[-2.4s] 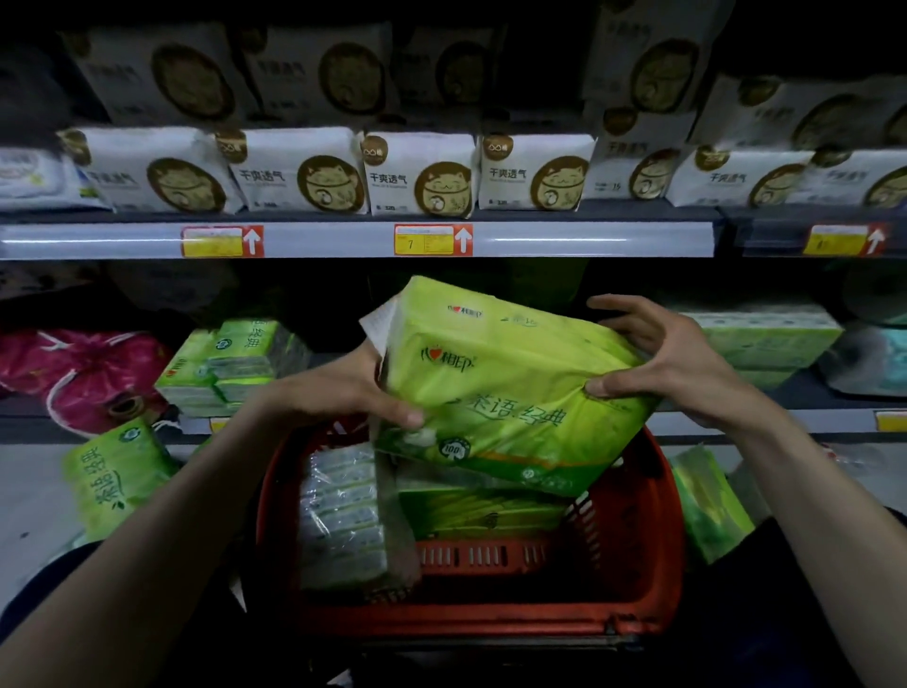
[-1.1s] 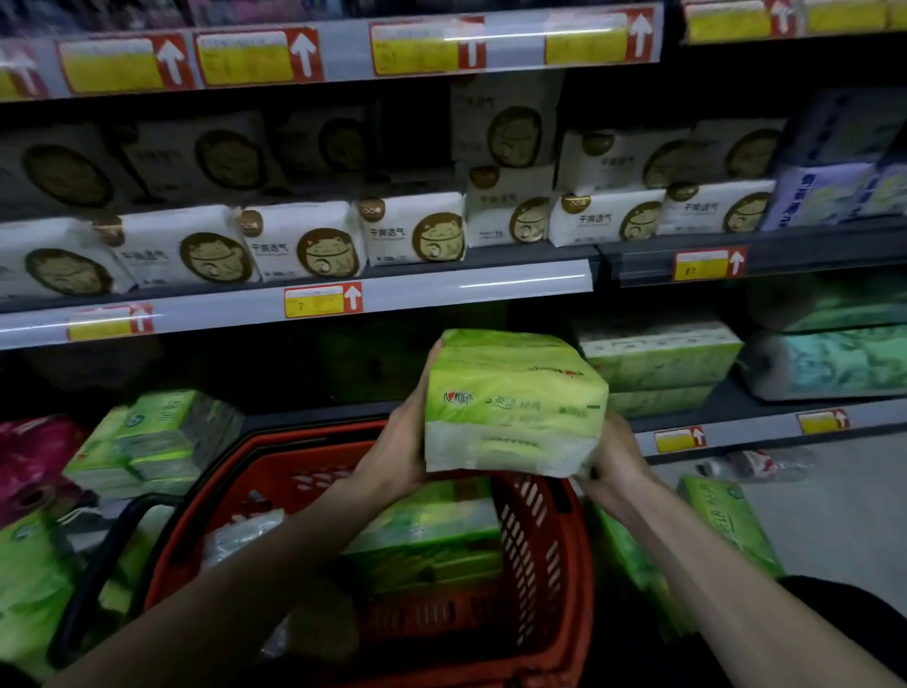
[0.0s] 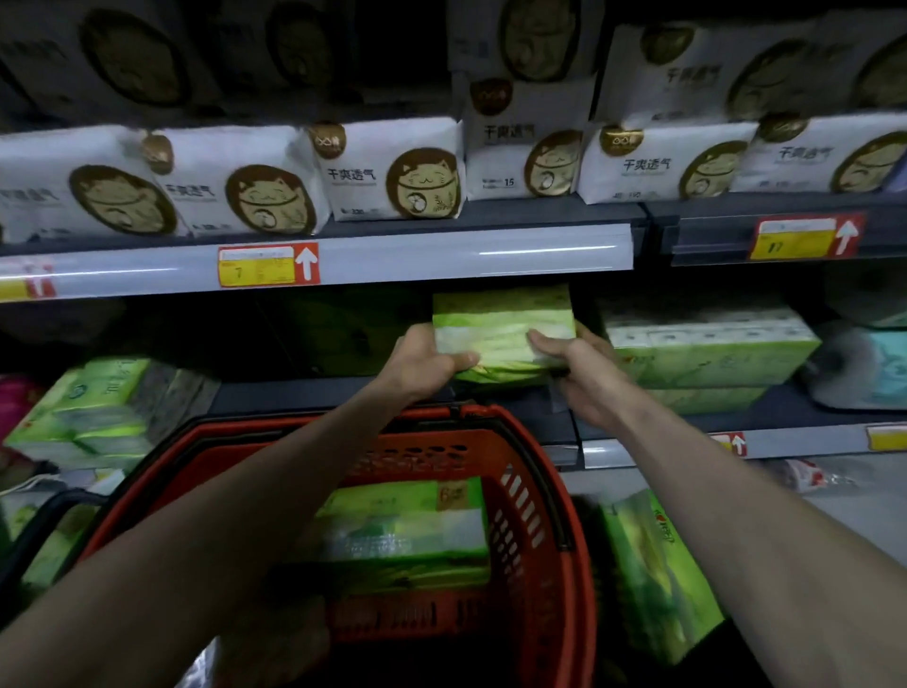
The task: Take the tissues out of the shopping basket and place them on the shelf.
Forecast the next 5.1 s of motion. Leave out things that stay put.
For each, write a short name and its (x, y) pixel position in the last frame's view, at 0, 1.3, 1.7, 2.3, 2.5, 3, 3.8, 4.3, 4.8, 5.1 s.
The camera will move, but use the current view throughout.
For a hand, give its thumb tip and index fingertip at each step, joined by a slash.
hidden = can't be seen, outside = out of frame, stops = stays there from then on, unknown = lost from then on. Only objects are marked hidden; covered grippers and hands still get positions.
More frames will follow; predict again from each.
light green soft tissue multipack: (503, 335) (498, 327) (486, 324) (499, 317) stops
wide green and white pocket tissue bundle: (248, 653) (248, 653) (248, 653) (248, 653) (248, 653) (248, 653) (191, 632) (188, 628) (179, 626) (132, 605)
left hand: (479, 363)/(466, 348) (477, 394)/(487, 387) (475, 401)/(480, 385) (408, 393)/(419, 371) (324, 470)/(348, 432) (239, 553)/(262, 515) (217, 561)/(219, 529) (187, 565)/(208, 524) (198, 533)/(200, 529) (176, 479)/(138, 490)
right hand: (520, 345)/(531, 325) (506, 398)/(513, 375) (493, 398)/(506, 363) (443, 369)/(434, 372) (381, 446)/(390, 440) (344, 553)/(356, 501) (242, 669)/(236, 573) outside outside/(194, 662) (85, 648)/(135, 616)

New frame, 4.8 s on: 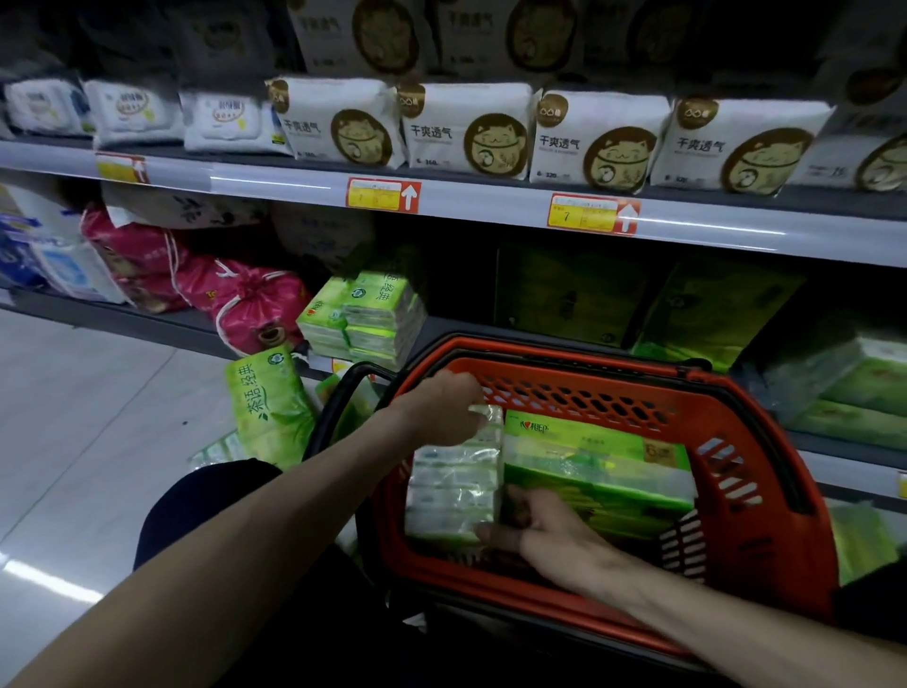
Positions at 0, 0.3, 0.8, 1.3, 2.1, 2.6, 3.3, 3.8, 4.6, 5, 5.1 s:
wide green and white pocket tissue bundle: (455, 479) (474, 444) (608, 403) (649, 424) (698, 384) (689, 387) (647, 233) (678, 309) outside outside outside
left hand: (482, 415)/(476, 414) (508, 365)/(474, 366) (723, 273)/(671, 271) (695, 323)/(686, 316) (639, 298)/(530, 253) (787, 489)/(840, 240) (623, 171)/(492, 146) (638, 306)/(555, 277) outside/(905, 401) outside outside
right hand: (476, 531)/(475, 506) (493, 453)/(492, 450) (657, 362)/(655, 352) (755, 384)/(726, 403) outside/(822, 353) (814, 334)/(771, 302) (848, 306)/(774, 323) (834, 330)/(800, 356) outside outside outside

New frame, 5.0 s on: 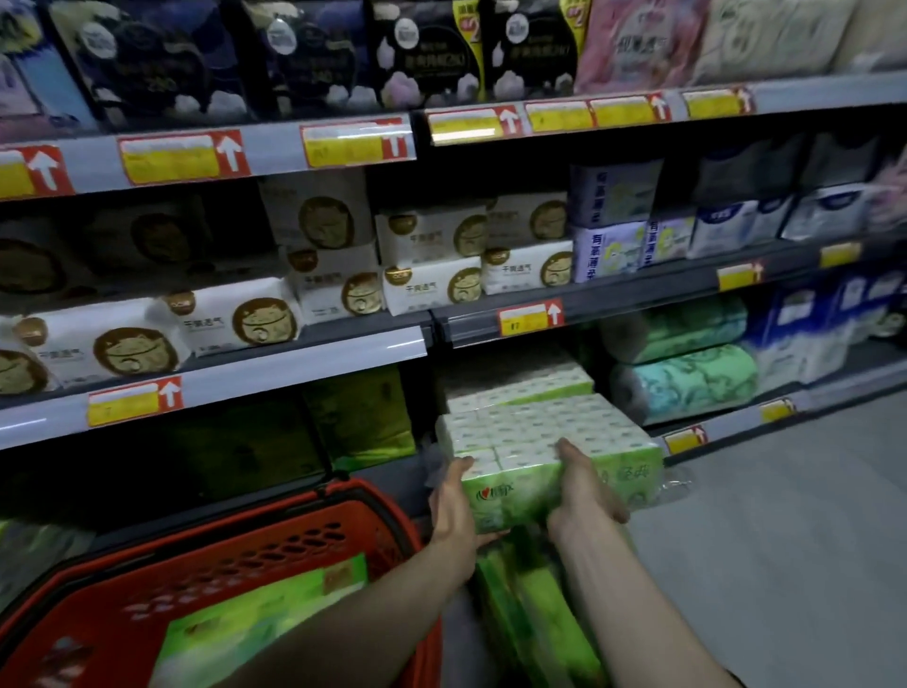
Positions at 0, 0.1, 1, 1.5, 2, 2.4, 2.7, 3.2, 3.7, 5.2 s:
wide green and white pocket tissue bundle: (550, 457) (548, 449) (519, 400) (520, 398) (530, 397) stops
bright green tissue six-pack: (255, 624) (255, 624) (255, 624) (255, 624) (255, 624) (255, 624) (255, 624) (255, 624) (215, 655) (118, 670)
left hand: (475, 454)/(480, 468) (482, 448)/(485, 460) (455, 398)/(458, 402) (454, 395)/(440, 410) (437, 416)/(450, 420) (215, 551)/(233, 531) (86, 652)/(109, 639) (154, 673)/(176, 611) outside/(195, 603) outside/(134, 536)
right hand: (552, 431)/(603, 494) (554, 423)/(597, 479) (535, 397)/(522, 408) (536, 408)/(529, 409) (467, 420)/(453, 435) (304, 507)/(310, 503) (182, 611)/(196, 595) (233, 601)/(256, 576) (314, 643)/(308, 561) (233, 646)/(238, 518)

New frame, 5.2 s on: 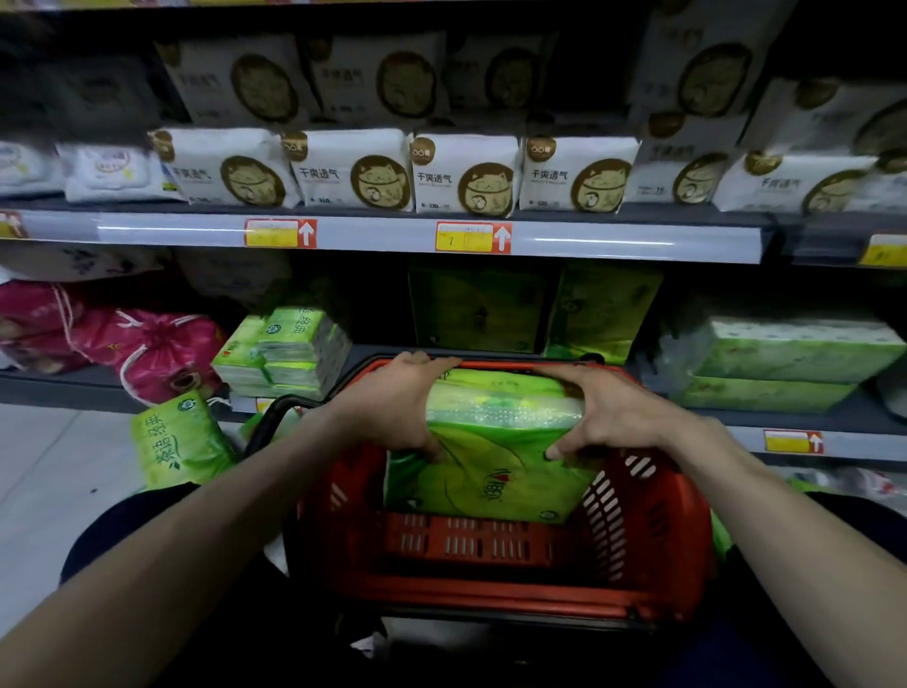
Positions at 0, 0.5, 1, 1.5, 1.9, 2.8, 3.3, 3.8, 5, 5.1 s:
bright green tissue six-pack: (493, 443) (488, 347) (485, 336) (479, 333) (477, 334) (477, 342) (481, 346) (481, 337) stops
red shopping basket: (499, 511) (499, 511) (499, 511) (499, 511) (499, 511) (499, 511) (499, 511) (499, 511) (515, 491) (526, 491)
left hand: (448, 462)/(458, 350) (422, 383)/(434, 253) (389, 378)/(432, 307) (418, 358)/(437, 288) (415, 353)/(436, 290) (413, 361)/(406, 369) unknown
right hand: (545, 461)/(531, 365) (539, 388)/(537, 275) (559, 385)/(541, 319) (538, 365)/(528, 304) (534, 367)/(523, 307) (515, 351)/(543, 369) (512, 381)/(518, 384) (507, 375)/(507, 362) (286, 487)/(310, 443) (302, 488)/(323, 442)

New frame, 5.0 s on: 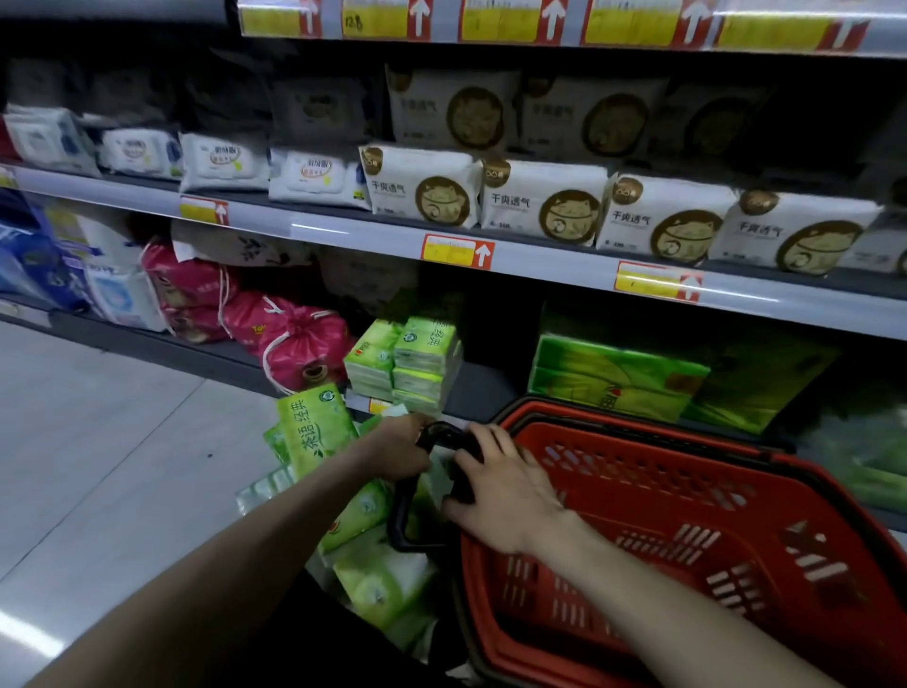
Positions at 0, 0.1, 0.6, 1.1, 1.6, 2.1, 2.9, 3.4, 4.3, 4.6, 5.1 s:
red shopping basket: (680, 560) (700, 565) (702, 550) (656, 504) stops
slim green pocket tissue pack: (329, 457) (329, 457) (334, 472) (333, 465) (347, 380) (358, 350) (367, 333) (376, 327) stops
light green soft tissue multipack: (383, 579) (383, 579) (383, 579) (383, 579) (383, 579) (383, 579) (383, 579) (383, 579) (383, 579) (382, 571) (376, 545)
left hand: (423, 463)/(430, 435) (440, 473)/(445, 440) (331, 396)/(322, 379) (327, 434)/(318, 462) (320, 370)/(329, 378) (328, 366)/(316, 372) (344, 358)/(350, 351) (362, 361)/(355, 333) (309, 452)/(319, 438) (345, 472)/(348, 481) (351, 484)/(349, 494)
right hand: (441, 503)/(452, 460) (459, 507)/(466, 461) (479, 464)/(480, 451) (337, 496)/(355, 500) (347, 415)/(360, 415) (343, 378)/(366, 389) (371, 355)/(359, 367) (380, 367)/(371, 371) (351, 508)/(363, 485) (342, 554)/(382, 485) (362, 595)/(393, 496)

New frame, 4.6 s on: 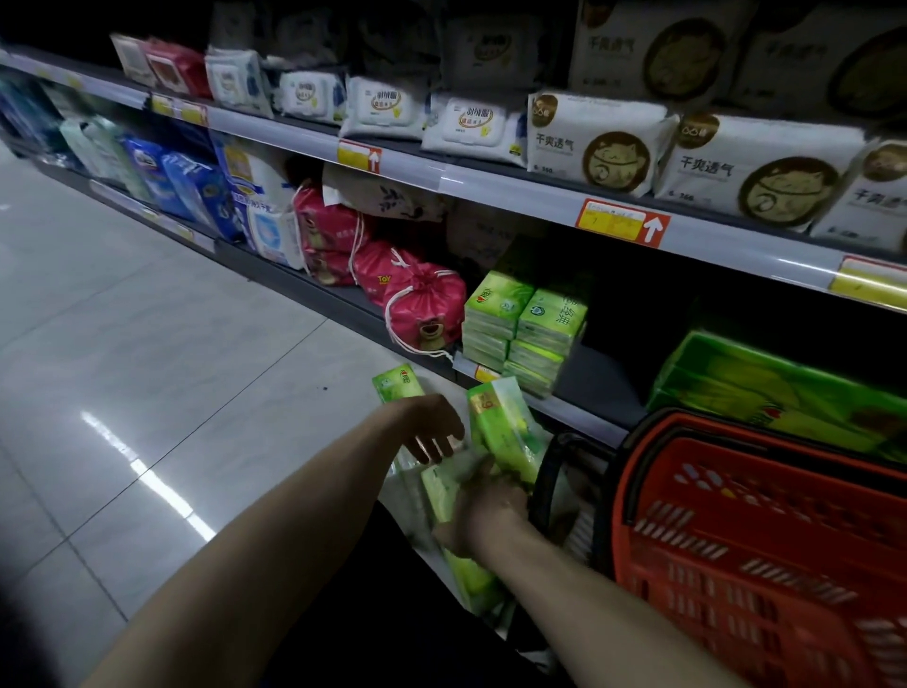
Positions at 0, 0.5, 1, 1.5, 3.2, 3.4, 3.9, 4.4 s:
light green soft tissue multipack: (465, 532) (461, 506) (415, 499) (520, 368) outside outside outside (906, 477)
left hand: (458, 434)/(457, 443) (462, 448)/(456, 455) (427, 422)/(417, 428) (533, 435)/(620, 296) outside outside outside outside
right hand: (446, 512)/(490, 455) (459, 556)/(500, 468) (405, 525)/(459, 414) (675, 471)/(749, 228) outside outside outside outside

